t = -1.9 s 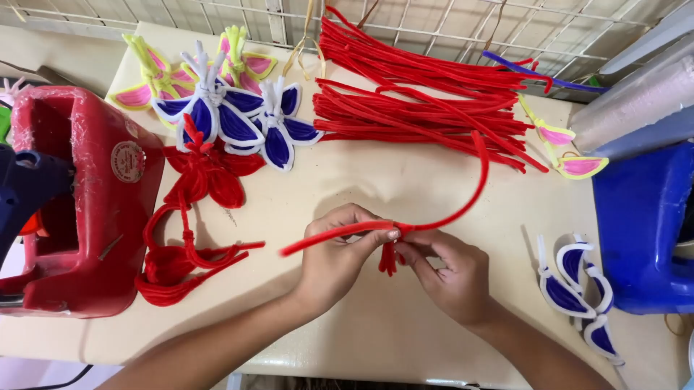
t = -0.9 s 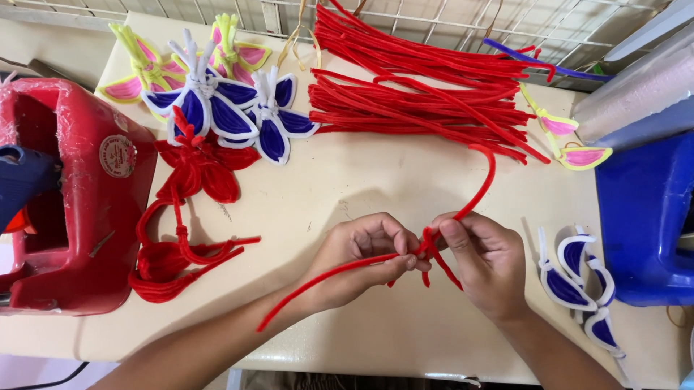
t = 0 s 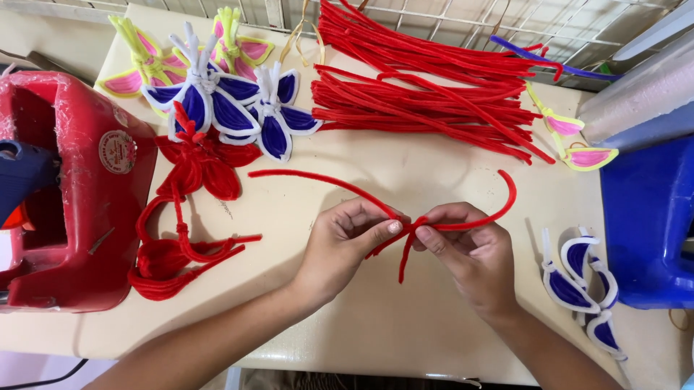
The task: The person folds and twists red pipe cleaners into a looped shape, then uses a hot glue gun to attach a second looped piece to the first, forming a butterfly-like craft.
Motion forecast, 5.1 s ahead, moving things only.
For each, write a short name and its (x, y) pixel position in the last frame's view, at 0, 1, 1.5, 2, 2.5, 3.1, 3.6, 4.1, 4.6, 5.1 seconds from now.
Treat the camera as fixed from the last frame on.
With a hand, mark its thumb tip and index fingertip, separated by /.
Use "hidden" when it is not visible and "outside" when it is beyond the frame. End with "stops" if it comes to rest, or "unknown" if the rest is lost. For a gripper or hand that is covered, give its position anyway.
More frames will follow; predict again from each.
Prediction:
twisted red pipe cleaner bundle: (412, 227) (416, 231) (409, 239) (420, 260) (422, 260) (422, 275) (426, 262) (456, 242) (458, 253) (438, 261)
left hand: (406, 226)/(403, 219) (414, 254)/(415, 261) (408, 246)/(403, 272) (419, 272)/(416, 302) (427, 276)/(425, 286) (424, 282)/(421, 308) (425, 275)/(414, 286) (438, 287)/(433, 283) (434, 288)/(433, 293) (435, 258)/(437, 288)
right hand: (422, 233)/(426, 221) (436, 223)/(435, 221) (438, 237)/(419, 218) (425, 235)/(415, 238) (426, 232)/(417, 239) (431, 242)/(400, 243) (457, 222)/(440, 242) (500, 200)/(480, 221) (502, 210)/(481, 228) (448, 224)/(438, 244)

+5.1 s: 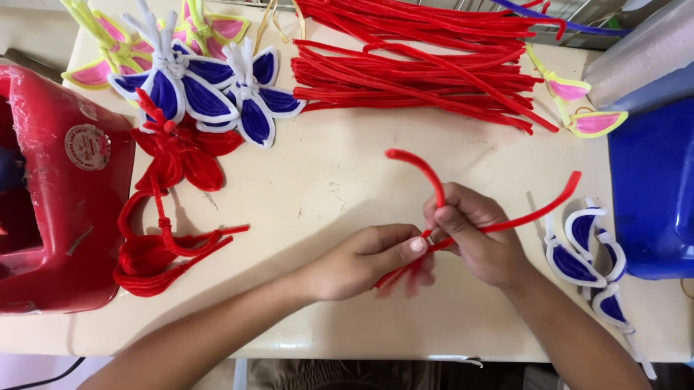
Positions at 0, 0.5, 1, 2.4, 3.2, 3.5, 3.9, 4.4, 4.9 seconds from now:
twisted red pipe cleaner bundle: (429, 244) (424, 248) (422, 246) (411, 275) (407, 271) (395, 268) (392, 244) (393, 222) (397, 240)
left hand: (426, 241)/(429, 272) (409, 252)/(398, 281) (407, 250)/(386, 280) (407, 273)/(404, 297) (397, 275)/(394, 294) (389, 276)/(387, 294) (362, 244)/(385, 243) (390, 219)/(380, 221) (389, 241)/(382, 253)
right hand: (439, 205)/(430, 226) (545, 132)/(534, 166) (541, 125)/(513, 144) (418, 261)/(401, 252) (410, 273)/(397, 258) (408, 269)/(402, 258) (396, 240)/(399, 251) (417, 232)/(407, 225) (407, 230)/(408, 240)

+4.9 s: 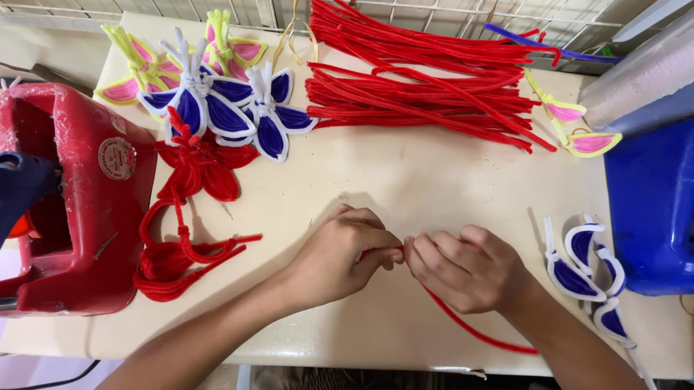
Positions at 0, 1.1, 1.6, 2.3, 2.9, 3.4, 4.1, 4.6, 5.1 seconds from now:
twisted red pipe cleaner bundle: (404, 251) (406, 258) (406, 247) (422, 218) (353, 189) (399, 253) (397, 269) (399, 260) (398, 228)
left hand: (397, 252)/(391, 263) (397, 257)/(391, 267) (398, 242)/(384, 248) (416, 247)/(422, 210) (357, 188)/(369, 188) (391, 255)/(359, 277) (389, 275)/(357, 282) (391, 262)/(387, 272) (385, 235)/(389, 246)
right hand: (415, 241)/(416, 251) (414, 257)/(413, 257) (406, 247)/(407, 249) (435, 224)/(418, 222) (460, 195)/(454, 200) (472, 232)/(456, 164) (417, 257)/(401, 257) (423, 261)/(421, 257) (447, 219)/(435, 205)

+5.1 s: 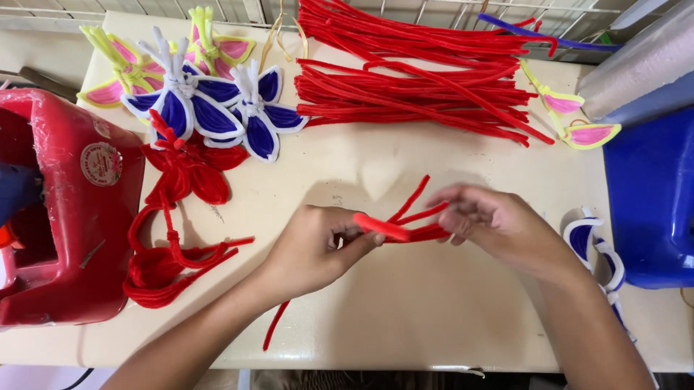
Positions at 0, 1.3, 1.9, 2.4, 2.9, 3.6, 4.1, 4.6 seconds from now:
twisted red pipe cleaner bundle: (390, 229) (373, 207) (373, 211) (376, 218) (374, 217) (377, 237) (378, 253) (364, 236)
left hand: (376, 236)/(381, 247) (368, 217)/(372, 217) (373, 219)/(375, 217) (376, 225)/(377, 223) (376, 223)/(377, 222) (367, 244)/(366, 251) (374, 258)/(362, 274) (363, 240)/(359, 250)
right hand: (439, 217)/(429, 203) (426, 216)/(431, 185) (427, 214)/(429, 186) (416, 226)/(430, 213) (414, 221)/(411, 218) (429, 237)/(425, 249) (393, 245)/(387, 240) (428, 216)/(425, 218)

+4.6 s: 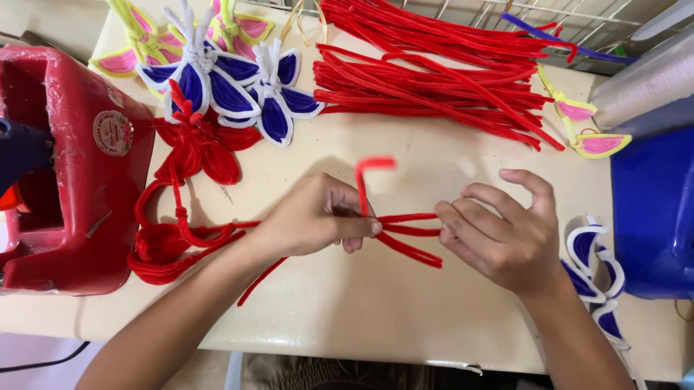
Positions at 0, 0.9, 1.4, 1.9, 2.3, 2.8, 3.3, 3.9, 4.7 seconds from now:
twisted red pipe cleaner bundle: (380, 225) (410, 289) (340, 187) (393, 265) (411, 236) (417, 239) (418, 230) (424, 251) (430, 261)
left hand: (378, 230)/(373, 240) (398, 284)/(394, 290) (338, 186)/(305, 201) (381, 253)/(378, 263) (392, 215)/(403, 215) (404, 243)/(411, 233) (398, 228)/(407, 227) (408, 260)/(412, 242) (411, 265)/(422, 250)
right hand: (447, 210)/(443, 211) (395, 312)/(384, 348) (429, 302)/(425, 334) (396, 263)/(414, 282) (421, 241)/(423, 268) (427, 233)/(413, 246) (423, 224)/(412, 241) (438, 254)/(421, 253) (441, 265)/(425, 260)

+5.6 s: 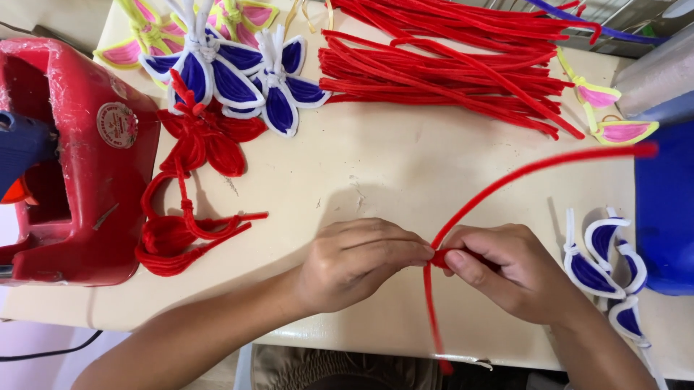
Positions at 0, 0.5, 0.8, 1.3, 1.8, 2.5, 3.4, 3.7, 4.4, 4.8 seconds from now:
twisted red pipe cleaner bundle: (436, 256) (433, 259) (435, 258) (431, 251) (431, 202) (420, 224) (429, 231) (426, 235) (435, 236) (446, 234)
left hand: (416, 257)/(428, 250) (419, 262)/(424, 250) (426, 264)/(425, 248) (423, 251)/(421, 242) (412, 216)/(418, 201) (396, 239)/(408, 235) (402, 239)/(412, 237) (406, 251)/(405, 241) (411, 257)/(420, 247) (426, 263)/(430, 246)
right hand: (451, 254)/(449, 277) (446, 257)/(440, 271) (447, 259)/(439, 270) (439, 251)/(437, 272) (446, 204)/(441, 214) (440, 196)/(453, 155) (429, 252)/(427, 230) (435, 256)/(429, 236) (455, 258)/(439, 234) (462, 244)/(458, 234)

